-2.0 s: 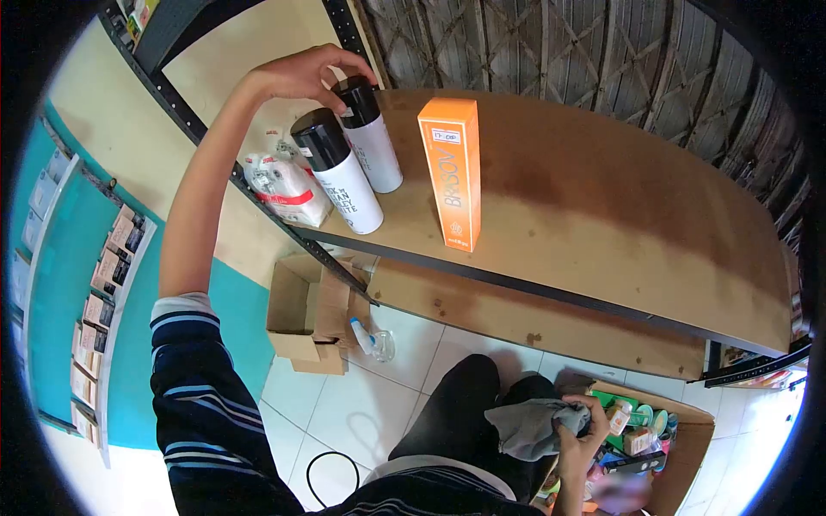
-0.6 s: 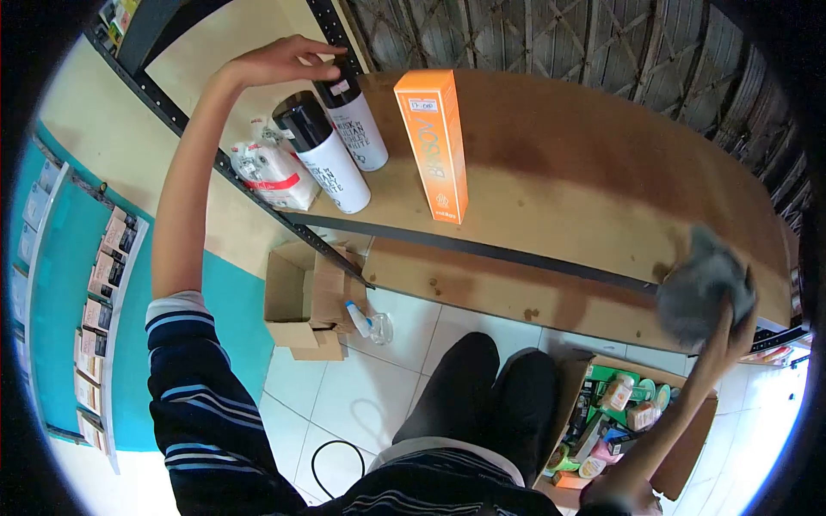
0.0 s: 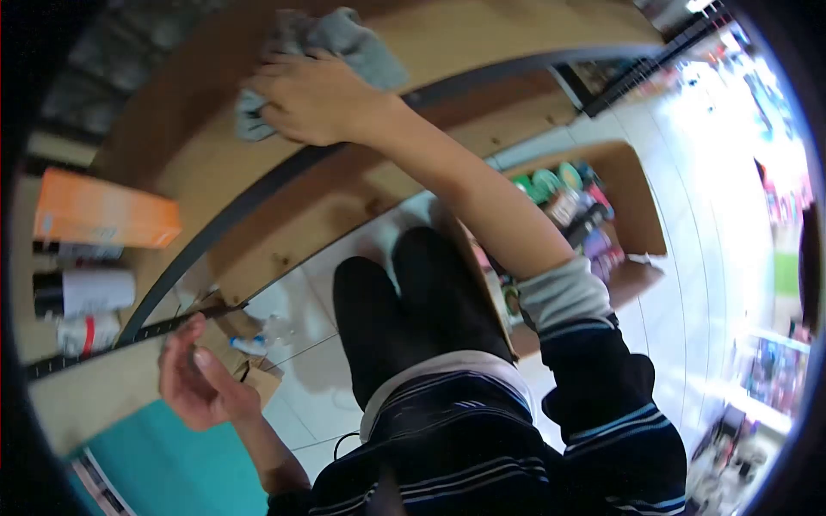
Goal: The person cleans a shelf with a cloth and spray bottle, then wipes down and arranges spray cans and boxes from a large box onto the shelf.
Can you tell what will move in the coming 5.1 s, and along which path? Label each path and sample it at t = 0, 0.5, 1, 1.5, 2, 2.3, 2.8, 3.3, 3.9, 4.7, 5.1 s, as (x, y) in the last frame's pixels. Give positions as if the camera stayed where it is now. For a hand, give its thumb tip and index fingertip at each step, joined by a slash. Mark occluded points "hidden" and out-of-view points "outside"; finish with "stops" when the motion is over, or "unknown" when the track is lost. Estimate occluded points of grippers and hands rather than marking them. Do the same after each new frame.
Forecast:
grey cloth: (329, 58) (400, 57) (433, 56) (433, 56) (433, 56) (433, 56) (433, 56) (433, 56) (406, 39) (301, 246) (399, 340)
tall orange Brasov box: (561, 299) (561, 299) (561, 299) (561, 299) (561, 299) (565, 296) (576, 281) (401, 282) (303, 304) (225, 291) (196, 317)
left hand: (193, 350)/(165, 340) (304, 308)/(293, 286) (354, 300)/(351, 278) (360, 303)/(358, 283) (361, 303)/(360, 283) (363, 302)/(362, 283) (404, 301)/(402, 278) (379, 289)/(429, 257) (285, 312)/(326, 273) (290, 329)/(275, 266) (263, 352)/(231, 267)
right hand: (275, 110)/(256, 84) (468, 60)/(457, 14) (547, 289)/(546, 299) (534, 302)/(527, 318) (535, 289)/(543, 292) (540, 305)/(540, 304) (556, 303)/(554, 301) (445, 337)/(437, 302) (371, 74)/(362, 59) (345, 347)/(281, 326) (333, 325)/(335, 291)

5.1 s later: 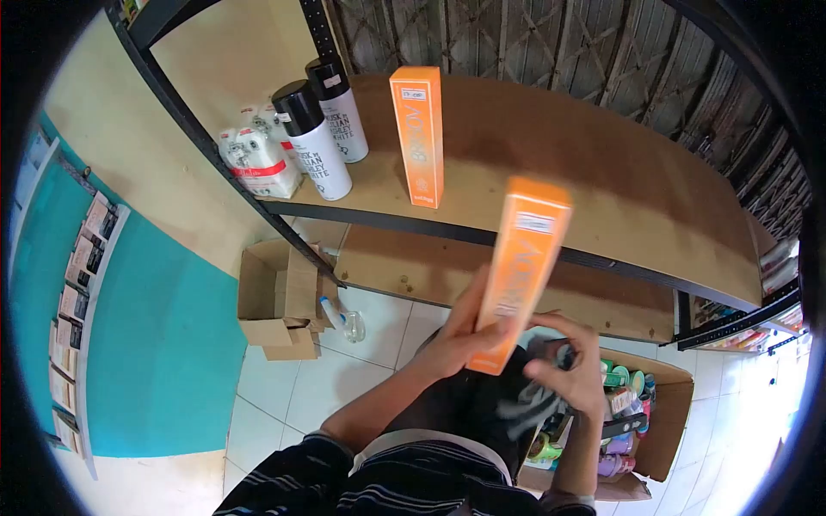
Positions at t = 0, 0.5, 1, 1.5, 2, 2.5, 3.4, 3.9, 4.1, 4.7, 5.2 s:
grey cloth: (539, 384) (525, 223) (495, 207) (488, 210) (480, 210) (472, 207) (470, 212) (477, 219) (511, 264) (531, 484) (532, 456)
tall orange Brasov box: (418, 137) (418, 137) (413, 136) (404, 136) (390, 136) (374, 134) (372, 134) stops
tall orange Brasov box: (519, 276) (509, 95) (422, 68) (402, 66) (397, 69) (393, 85) (397, 96) (395, 99) (390, 111) stops
left hand: (511, 325)/(513, 270) (456, 185)/(388, 154) (432, 178)/(395, 153) (420, 179)/(384, 152) (409, 176)/(371, 149) (391, 176)/(354, 149) (399, 181)/(359, 152) (400, 193)/(355, 165) (395, 230)/(353, 208) (483, 349)/(487, 325) (483, 351)/(489, 328)
right hand: (549, 343)/(549, 330) (492, 157)/(502, 134) (433, 157)/(444, 126) (421, 163)/(426, 131) (413, 163)/(419, 133) (405, 165)/(412, 135) (407, 168)/(417, 137) (413, 176)/(426, 141) (467, 206)/(473, 171) (560, 462)/(563, 457) (565, 427)/(577, 436)

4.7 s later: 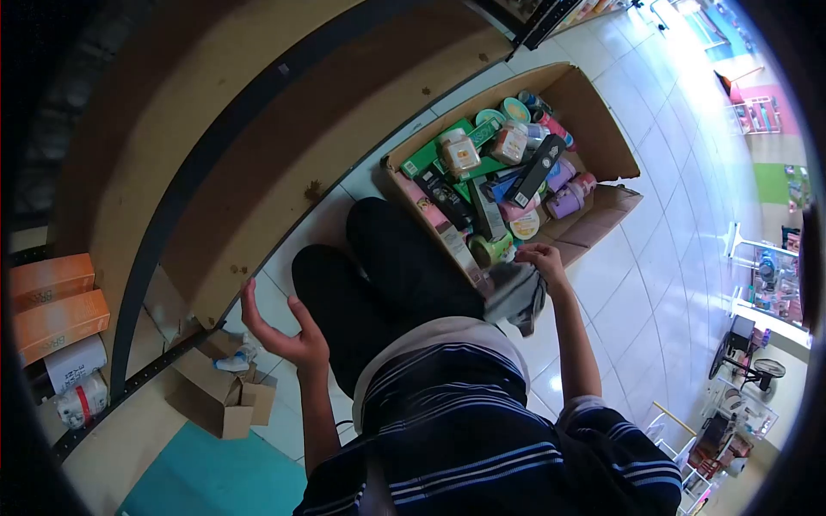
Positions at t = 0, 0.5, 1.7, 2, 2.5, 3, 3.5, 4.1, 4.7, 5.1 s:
grey cloth: (514, 294) (485, 272) (414, 340) (423, 317) (348, 280) (310, 261) (289, 310) (136, 313) (137, 277) (135, 293)
tall grey Brasov box: (487, 209) (485, 202) (351, 265) (335, 279) (306, 252) (290, 272) (213, 251) (32, 256) (56, 271) (55, 286)
left hand: (284, 300)/(249, 291) (289, 298)/(260, 282) (354, 272)/(376, 248) (324, 283)/(343, 266) (271, 307)/(301, 258) (293, 296)/(292, 253) (245, 299)/(244, 250) (58, 345)/(36, 304) (104, 408)/(88, 425) (109, 401)/(93, 419)
right hand: (515, 257)/(513, 248) (482, 225)/(503, 218) (390, 321)/(395, 296) (387, 260)/(389, 246) (330, 321)/(305, 303) (294, 249)/(281, 217) (271, 297)/(246, 277) (106, 324)/(84, 285) (97, 299)/(80, 266) (100, 302)/(78, 268)

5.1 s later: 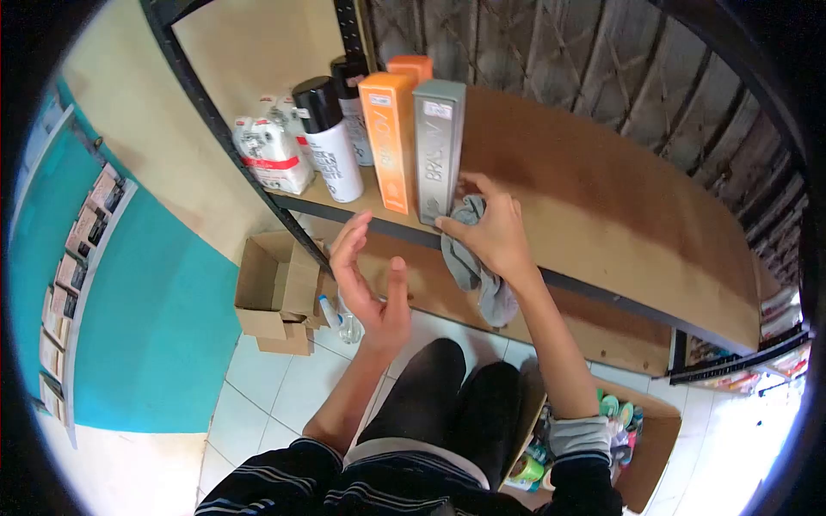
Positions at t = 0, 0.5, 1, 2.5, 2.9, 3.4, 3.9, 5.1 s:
grey cloth: (475, 264) (530, 476) (513, 467) (513, 401) (564, 399) (549, 250) (521, 228) (558, 439)
tall grey Brasov box: (526, 452) (526, 452) (523, 443) (504, 339) (624, 312) (497, 134) (458, 95) (462, 131)
left hand: (397, 257)/(360, 227) (452, 302)/(430, 278) (483, 327)/(468, 300) (491, 348)/(499, 345) (515, 357)/(511, 301) (439, 169)/(389, 104) (428, 186)/(375, 124) (482, 300)/(456, 269)
right hand: (450, 222)/(467, 188) (541, 457)/(546, 456) (520, 442)/(534, 441) (505, 397)/(520, 383) (550, 368)/(574, 324) (492, 196)/(506, 160) (457, 184)/(467, 138) (581, 412)/(590, 418)

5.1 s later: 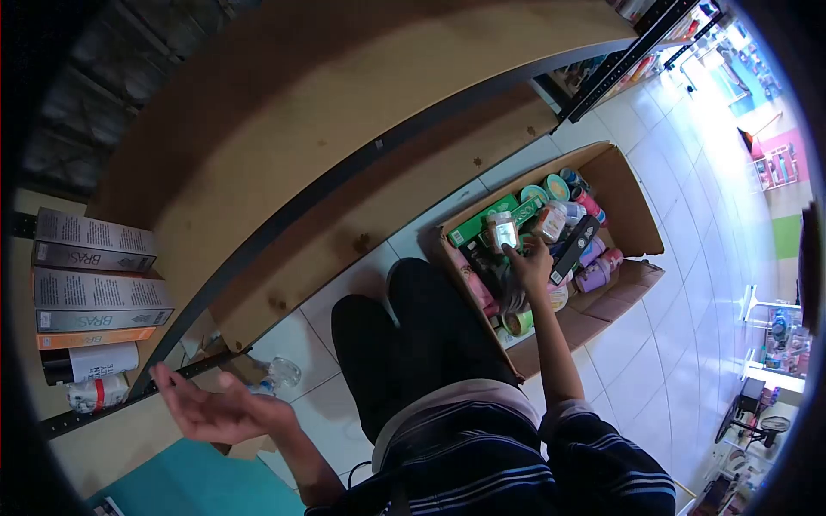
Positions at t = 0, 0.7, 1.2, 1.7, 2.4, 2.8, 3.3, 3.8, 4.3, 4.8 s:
grey cloth: (511, 286) (515, 321) (492, 251) (484, 246) (444, 378) (428, 309) (353, 291) (389, 339) (410, 383) (412, 366)
small orange jar with white lid: (503, 233) (496, 298) stops
tall green Brasov box: (523, 213) (523, 213) (523, 210) (519, 212) (422, 286) (357, 280) (350, 343) (354, 362) (385, 336) (138, 156)
left hand: (213, 374)/(166, 390) (271, 347)/(222, 347) (279, 344)/(232, 339) (286, 333)/(242, 322) (413, 302)/(427, 285) (355, 321)/(381, 297) (364, 347)/(364, 308) (367, 378)/(373, 336) (388, 384)/(390, 360) (379, 356)/(401, 362)
right hand: (505, 245)/(521, 238) (494, 301)/(516, 278) (506, 210)/(527, 226) (499, 220)/(491, 217) (423, 344)/(423, 314) (381, 314)/(378, 279) (354, 291)/(330, 235) (360, 338)/(366, 292) (376, 355)/(388, 316) (162, 294)/(156, 187)

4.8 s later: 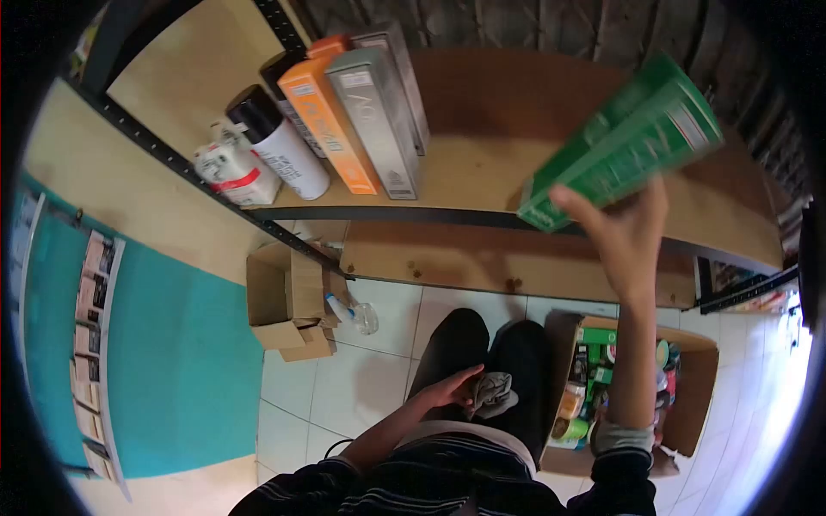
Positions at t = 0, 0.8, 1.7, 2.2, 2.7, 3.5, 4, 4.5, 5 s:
grey cloth: (492, 393) (489, 394) (489, 403) (500, 374) (488, 412) (485, 399) (540, 365) (537, 328) (546, 321)
tall green Brasov box: (617, 144) (447, 119) (435, 127) stops
tall green Brasov box: hidden hidden (616, 371) (616, 373) (612, 361) (504, 334) (515, 339) (522, 300) (534, 301)
left hand: (478, 368)/(484, 385) (479, 369)/(481, 387) (502, 385)/(491, 366) (500, 362)/(494, 340) (485, 412)/(485, 400) (482, 335)/(496, 328) (482, 335)/(496, 329) (479, 354)/(488, 334) (486, 339)/(506, 315)
right hand: (551, 201)/(586, 155) (448, 191)/(460, 148) (598, 361)/(611, 379) (608, 363)/(606, 365) (582, 376)/(583, 371) (488, 412)/(499, 378) (531, 383)/(543, 359) (507, 376)/(516, 343) (515, 373)/(534, 328)

